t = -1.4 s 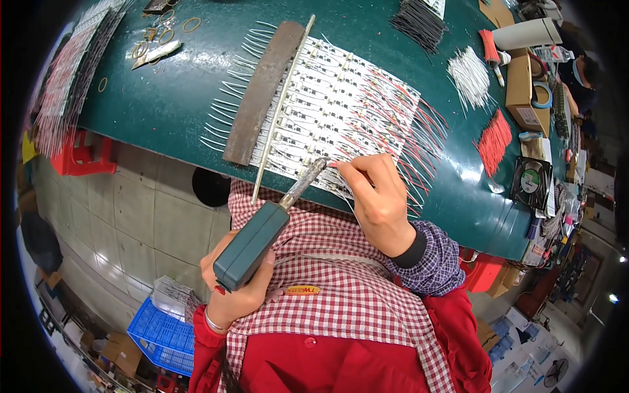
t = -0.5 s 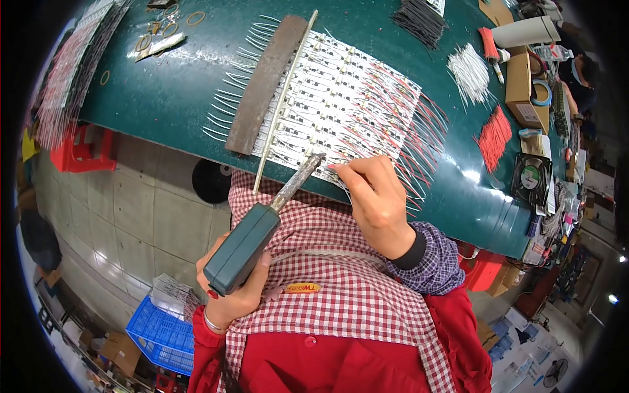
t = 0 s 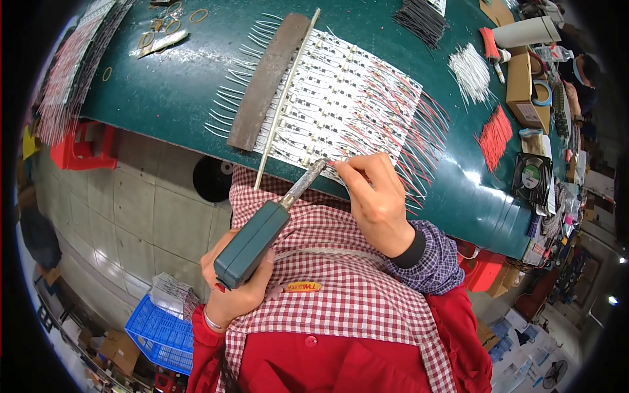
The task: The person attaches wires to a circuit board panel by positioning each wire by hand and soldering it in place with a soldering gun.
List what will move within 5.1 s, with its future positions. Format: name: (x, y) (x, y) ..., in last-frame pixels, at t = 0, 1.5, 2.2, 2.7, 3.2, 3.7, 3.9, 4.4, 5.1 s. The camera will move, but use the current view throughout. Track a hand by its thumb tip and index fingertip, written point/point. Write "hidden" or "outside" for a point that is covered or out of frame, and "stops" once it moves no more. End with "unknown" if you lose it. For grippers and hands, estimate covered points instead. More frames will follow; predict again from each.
green soldering gun: (263, 226) (265, 235) (164, 173) (172, 69) (181, 59) stops
long thin pale rod: (284, 96) (284, 96) (284, 96) (284, 96) (290, 82) (245, 185) (258, 217) (269, 200) (303, 102)
left hand: (267, 258)/(263, 244) (271, 263)/(267, 250) (190, 208)/(187, 178) (158, 83)/(171, 96) (270, 157)/(249, 158) (240, 271)/(240, 271) (250, 287)/(249, 288) (253, 271)/(253, 271) (271, 189)/(270, 185)
right hand: (351, 183)/(341, 163) (350, 189)/(342, 172) (353, 189)/(344, 173) (493, 156)/(495, 150) (492, 145)/(495, 136) (351, 136)/(342, 131) (295, 147)/(296, 142) (332, 119)/(333, 114) (348, 32)/(336, 25)

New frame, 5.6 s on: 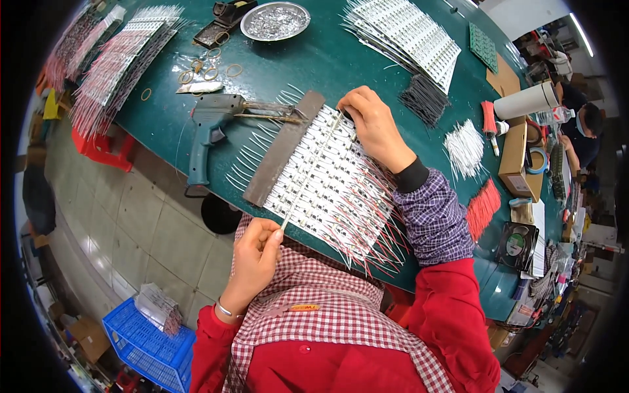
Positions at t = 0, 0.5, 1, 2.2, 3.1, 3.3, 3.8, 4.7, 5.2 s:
green soldering gun: (214, 111) (214, 111) (214, 111) (214, 111) (214, 111) (214, 111) (214, 111) (179, 119) (159, 114)
long thin pale rod: (313, 167) (326, 173) (325, 170) (288, 211) (207, 86) (212, 83) (214, 67) stops
left hand: (279, 232)/(278, 230) (292, 237)/(294, 215) (290, 238)/(298, 207) (248, 287)/(252, 258) (144, 163)/(157, 133) (150, 147)/(167, 127) (146, 135)/(151, 118) (201, 167)/(193, 145) (181, 177)/(183, 138)
right hand: (348, 107)/(342, 104) (354, 122)/(355, 120) (347, 131)/(354, 125) (336, 138)/(339, 133) (421, 135)/(424, 130) (475, 158)/(478, 157) (497, 160)/(498, 155) (419, 101)/(423, 99) (430, 101)/(429, 93)

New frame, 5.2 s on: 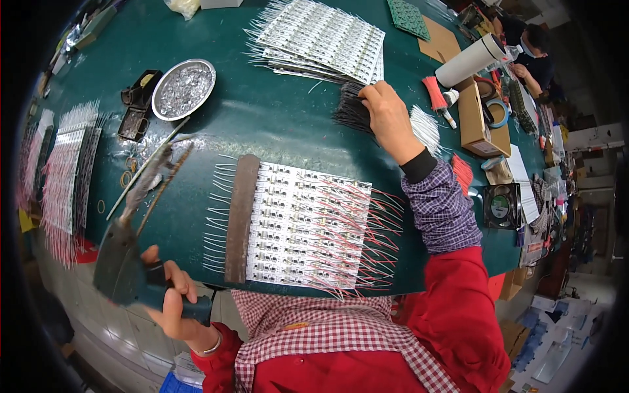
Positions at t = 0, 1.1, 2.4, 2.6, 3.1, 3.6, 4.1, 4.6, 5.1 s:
green soldering gun: (123, 255) (226, 235) (238, 233) (238, 238) (248, 239) (243, 244) (240, 254) (249, 251) (238, 261)
small bunch of black wires: (359, 96) (303, 168) (302, 170) (307, 168) (299, 181) (299, 181) (297, 192) stops
left hand: (169, 293)/(152, 250) (251, 272)/(231, 244) (265, 264)/(250, 251) (264, 268)/(250, 256) (268, 271)/(253, 261) (269, 277)/(255, 264) (262, 282)/(250, 271) (266, 282)/(258, 272) (262, 287)/(251, 275)
right hand: (367, 104)/(364, 97) (322, 180)/(306, 170) (321, 183)/(307, 171) (328, 179)/(310, 167) (323, 192)/(305, 180) (320, 193)/(305, 181) (320, 201)/(302, 189) stops

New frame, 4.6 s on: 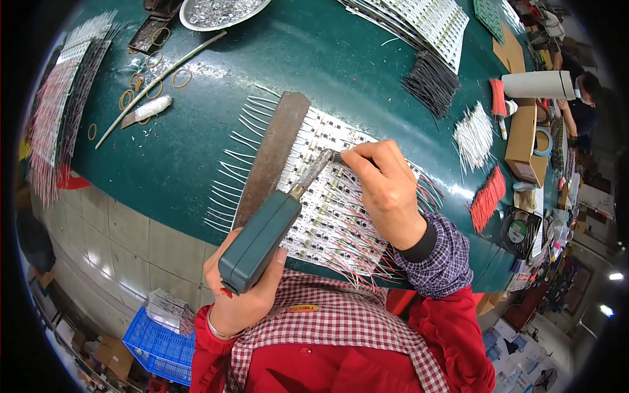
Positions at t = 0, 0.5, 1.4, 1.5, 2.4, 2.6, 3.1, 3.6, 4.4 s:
green soldering gun: (271, 219) (253, 230) (267, 223) (267, 223) (246, 233) (250, 237) (268, 233) (243, 244) (266, 234)
left hand: (280, 255)/(272, 242) (273, 260)/(262, 244) (277, 257)/(269, 246) (278, 255)/(270, 245) (267, 268)/(253, 242) (270, 266)/(261, 252) (275, 263)/(269, 253) (266, 275)/(257, 258) (274, 265)/(268, 255)
right hand: (364, 175)/(350, 154) (361, 174)/(349, 154) (360, 179)/(348, 156) (360, 179)/(349, 155) (359, 178)/(349, 155) (356, 186)/(345, 166) stops

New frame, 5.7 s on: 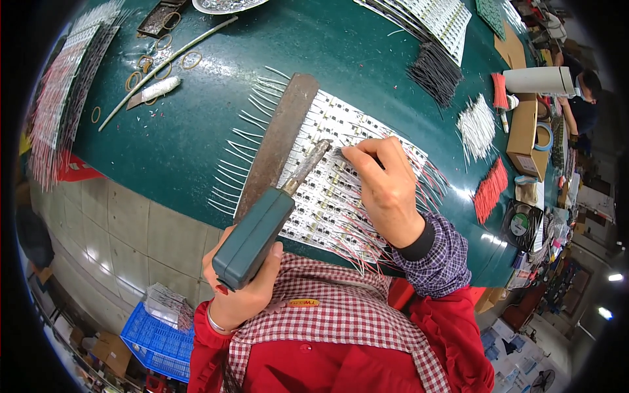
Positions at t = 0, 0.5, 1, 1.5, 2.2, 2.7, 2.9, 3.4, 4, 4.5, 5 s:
green soldering gun: (265, 218) (240, 213) (241, 215) (265, 211) (243, 215) (128, 198) (199, 218) (252, 222) (253, 222) (266, 225) (247, 232)
small bunch of black wires: (343, 149) (350, 142) (355, 139) (351, 142) (351, 137) (344, 138) (339, 149) (339, 160) stops
left hand: (278, 249)/(271, 236) (266, 247)/(256, 235) (258, 252)/(244, 230) (278, 248)/(271, 240) (255, 249)/(247, 235) (171, 217)/(143, 190) (227, 247)/(204, 219) (271, 258)/(261, 244) (267, 257)/(261, 245) (272, 256)/(268, 244) (265, 266)/(256, 247)
right hand: (364, 168)/(352, 151) (349, 152)/(354, 141) (351, 147)/(357, 137) (350, 148)/(350, 141) (349, 146)/(353, 140) (359, 155)/(347, 137) (357, 163)/(346, 150) (361, 175)/(347, 161) (359, 171)/(346, 159) (361, 176)/(347, 161) (363, 180)/(349, 161)

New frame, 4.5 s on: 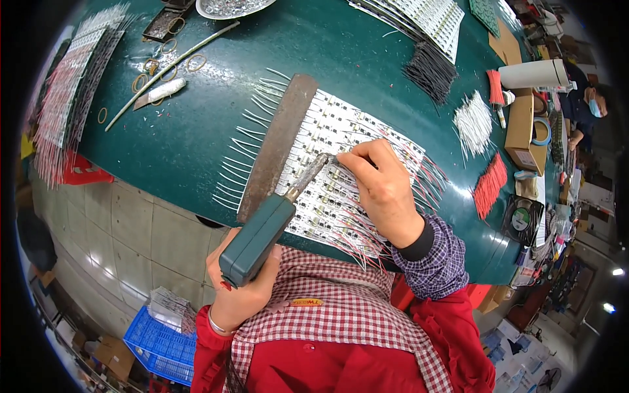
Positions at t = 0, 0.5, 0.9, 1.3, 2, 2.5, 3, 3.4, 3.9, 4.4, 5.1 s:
green soldering gun: (268, 220) (250, 228) (256, 233) (264, 235) (250, 244) (260, 248) (248, 256) (250, 256) (261, 256) (246, 261) (259, 257)
small bunch of black wires: (337, 157) (339, 158) (332, 169) (331, 169) (330, 180) (326, 180) (327, 180) (325, 190) stops
left hand: (275, 251)/(271, 240) (268, 261)/(259, 242) (268, 263)/(262, 248) (271, 263)/(267, 253) (264, 272)/(257, 257) (266, 275)/(264, 265) (262, 279)/(253, 266) (263, 282)/(255, 268) (267, 284)/(263, 276) (260, 285)/(253, 273) (267, 283)/(263, 275)
right hand: (361, 172)/(347, 157) (363, 176)/(348, 157) (353, 184)/(338, 168) (354, 186)/(341, 170) (353, 195)/(339, 177) (351, 197)/(336, 181) (351, 196)/(336, 181) (350, 202)/(332, 189) stops

